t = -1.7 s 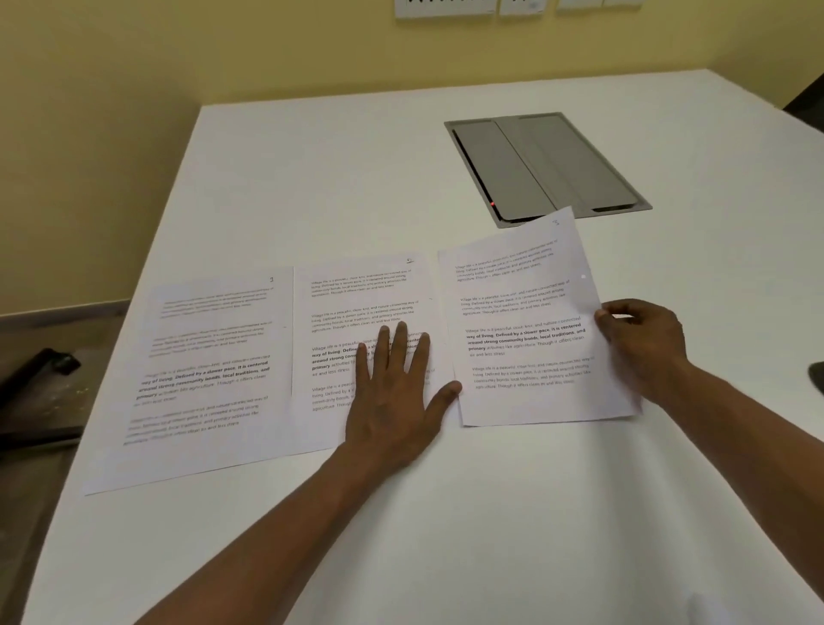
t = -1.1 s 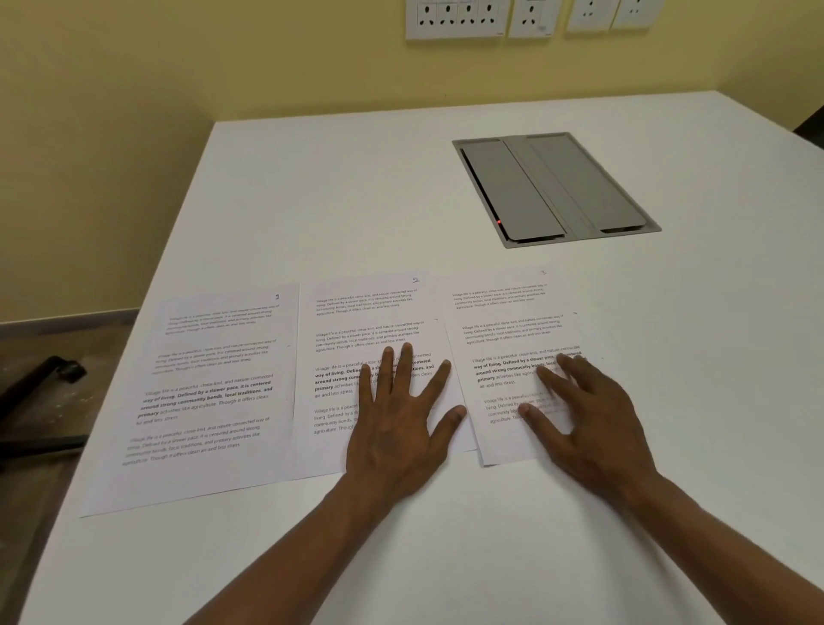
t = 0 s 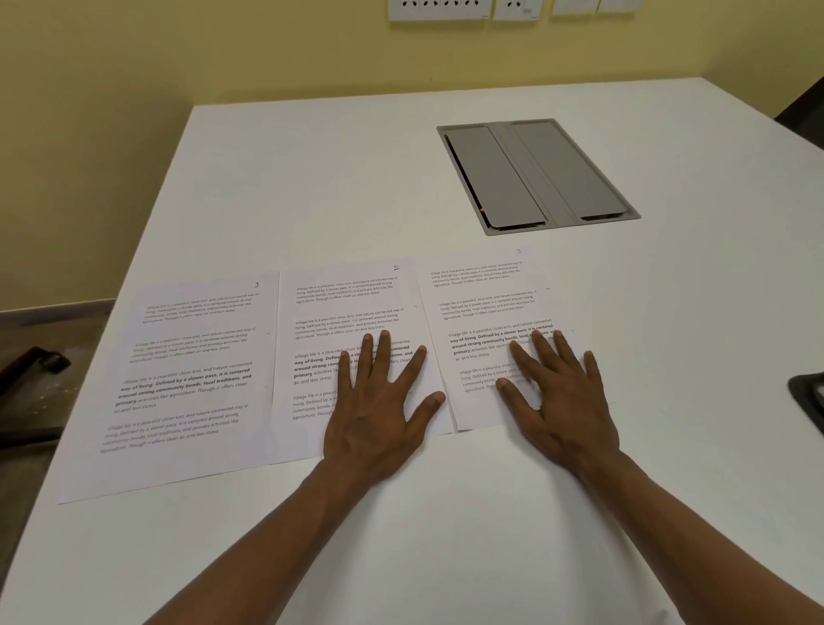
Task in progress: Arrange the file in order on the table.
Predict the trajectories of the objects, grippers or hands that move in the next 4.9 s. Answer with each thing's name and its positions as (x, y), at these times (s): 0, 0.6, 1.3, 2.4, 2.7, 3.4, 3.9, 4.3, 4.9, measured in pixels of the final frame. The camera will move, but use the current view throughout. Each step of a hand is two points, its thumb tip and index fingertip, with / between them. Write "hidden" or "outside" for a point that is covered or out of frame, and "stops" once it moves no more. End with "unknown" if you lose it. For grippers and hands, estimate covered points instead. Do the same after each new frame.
left hand: (435, 392)/(416, 342) (450, 406)/(419, 341) (428, 391)/(413, 363) outside outside outside outside outside outside
right hand: (507, 381)/(516, 343) (503, 382)/(516, 340) (534, 400)/(546, 367) outside outside outside outside outside outside

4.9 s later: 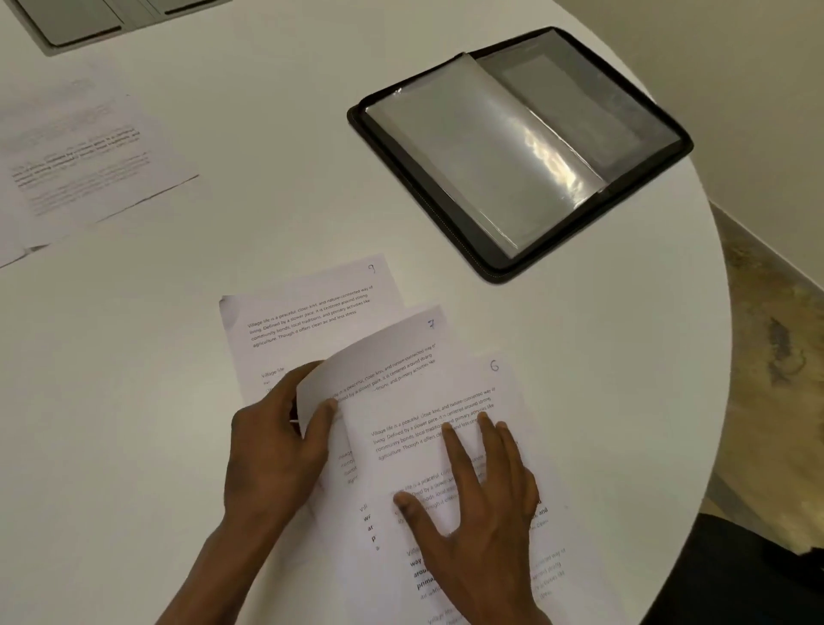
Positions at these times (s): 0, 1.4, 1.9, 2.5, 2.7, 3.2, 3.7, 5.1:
printed sheet numbered 4: hidden hidden (354, 388) (373, 363) (310, 378) (284, 406) (311, 427) hidden
printed sheet numbered 6: (470, 503) (532, 499) (519, 502) stops
printed sheet numbered 7: (367, 393) (398, 433) (413, 455) (386, 447) (382, 442) (380, 437) (439, 439) hidden
printed sheet numbered 8: hidden (392, 324) (442, 397) (410, 395) (387, 332) (385, 307) (433, 312) hidden
left hand: (331, 399)/(320, 362) (347, 370)/(336, 334) (401, 513)/(420, 471) (333, 394)/(309, 334) (325, 375)/(308, 339) (308, 351)/(288, 348) (265, 332)/(250, 339) unknown
right hand: (408, 487)/(455, 422) (395, 494)/(431, 410) (403, 469)/(454, 394) (380, 468)/(424, 390) (382, 465)/(420, 395) (338, 494)/(392, 393) (381, 472)/(426, 399) unknown

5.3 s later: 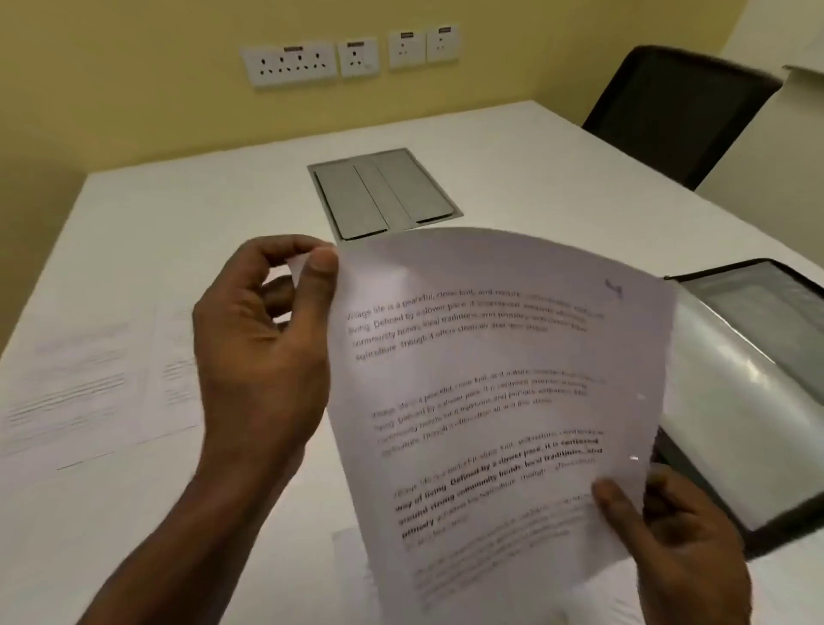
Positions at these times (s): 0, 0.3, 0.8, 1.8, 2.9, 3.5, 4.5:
printed sheet numbered 4: (496, 432) (489, 296) (477, 290) (454, 292) (447, 291) (440, 282) (440, 282)
printed sheet numbered 5: hidden (448, 522) (448, 522) (448, 522) (448, 522) (448, 522) outside
left hand: (320, 244)/(322, 242) (406, 280)/(362, 238) (453, 347)/(436, 324) (439, 343)/(426, 319) (441, 345)/(423, 324) (430, 519)/(414, 490) outside/(396, 550)
right hand: (577, 469)/(592, 470) (543, 321)/(545, 317) (512, 281)/(515, 282) (462, 326)/(480, 308) (457, 322)/(478, 297) (567, 624)/(575, 571) outside

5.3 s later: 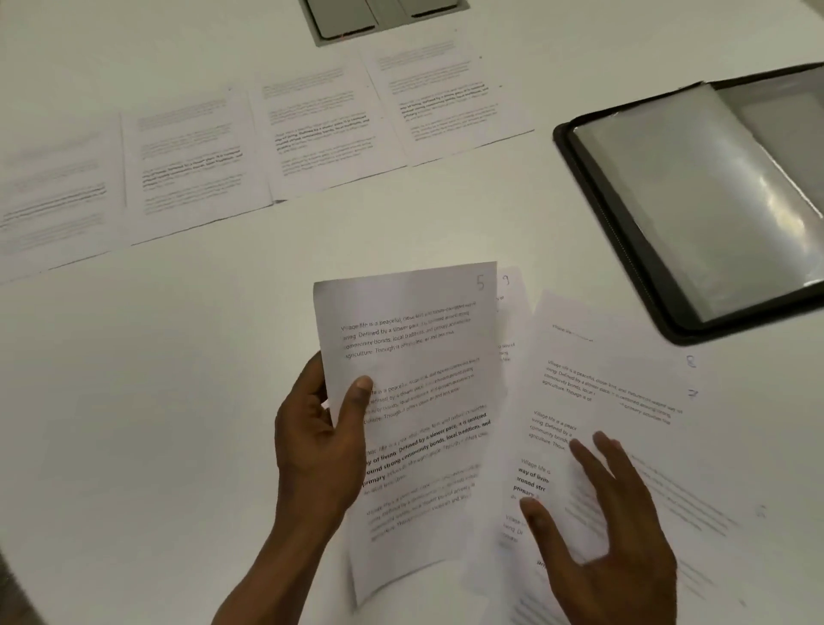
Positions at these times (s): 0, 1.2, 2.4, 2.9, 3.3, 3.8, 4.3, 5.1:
printed sheet numbered 5: (415, 425) (93, 377) (82, 379) (71, 378) stops
printed sheet numbered 6: (682, 567) (682, 567) (682, 567) (682, 567) (682, 567) (682, 567) (631, 573) (591, 581)
printed sheet numbered 9: (512, 329) (512, 329) (512, 329) (512, 329) (512, 329) (446, 410) (441, 372) (441, 372)
left hand: (365, 378)/(356, 344) (18, 380)/outside outside (10, 375)/outside (309, 393)/(306, 350) (383, 317)/(358, 268) (576, 403)/(563, 345) (580, 441)/(565, 386)
right hand: (518, 494)/(564, 436) (131, 333)/(136, 317) (132, 354)/(135, 331) (178, 333)/(175, 315) (417, 401)/(435, 380) (463, 448)/(484, 416) (620, 509)/(671, 480) (715, 538)/(794, 519)

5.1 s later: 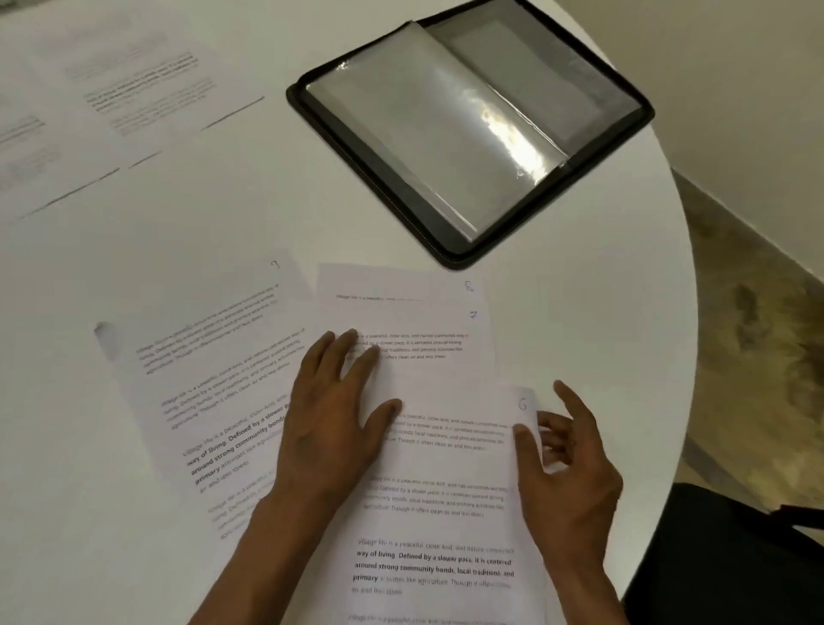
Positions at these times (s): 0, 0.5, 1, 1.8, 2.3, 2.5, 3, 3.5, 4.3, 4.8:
printed sheet numbered 6: (444, 522) hidden hidden outside outside stops
printed sheet numbered 7: (406, 361) (406, 361) (406, 361) (406, 361) (406, 361) (406, 361) (406, 361) (404, 453) (443, 470) (347, 361)
printed sheet numbered 9: (219, 399) (219, 399) (219, 399) (219, 399) (219, 399) (219, 399) (219, 399) (247, 428) (277, 389) (277, 389)

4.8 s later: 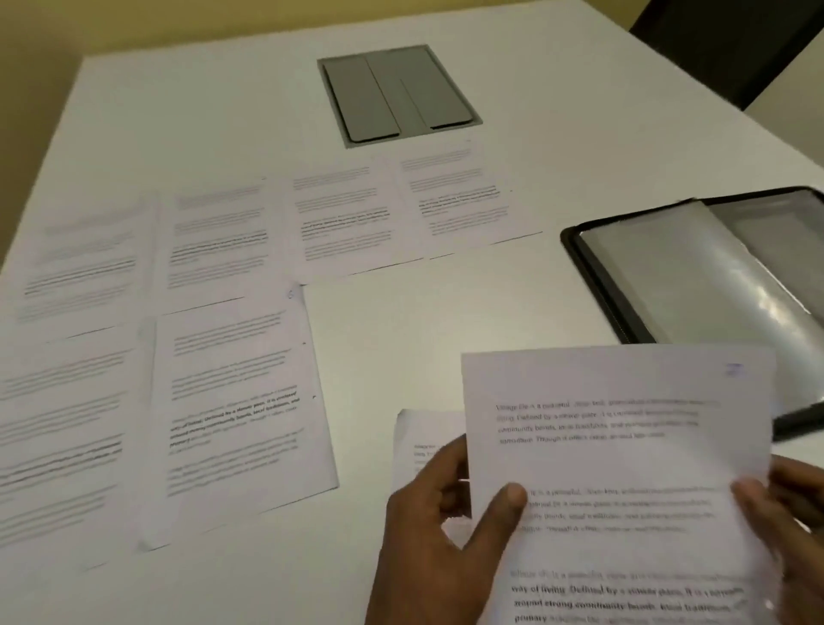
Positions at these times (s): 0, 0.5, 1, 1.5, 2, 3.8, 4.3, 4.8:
printed sheet numbered 7: (618, 528) (409, 360) (396, 348) (389, 348) (390, 355) (402, 364) stops
printed sheet numbered 8: hidden hidden hidden hidden hidden outside outside (746, 519)
left hand: (519, 480)/(505, 431) (349, 341)/(305, 280) (351, 361)/(329, 325) (384, 382)/(355, 329) (382, 394)/(359, 333) outside/(609, 618) unknown
right hand: (740, 504)/(734, 482) (452, 299)/(453, 275) (440, 300)/(432, 284) (444, 362)/(472, 331) (484, 441)/(510, 366) outside unknown

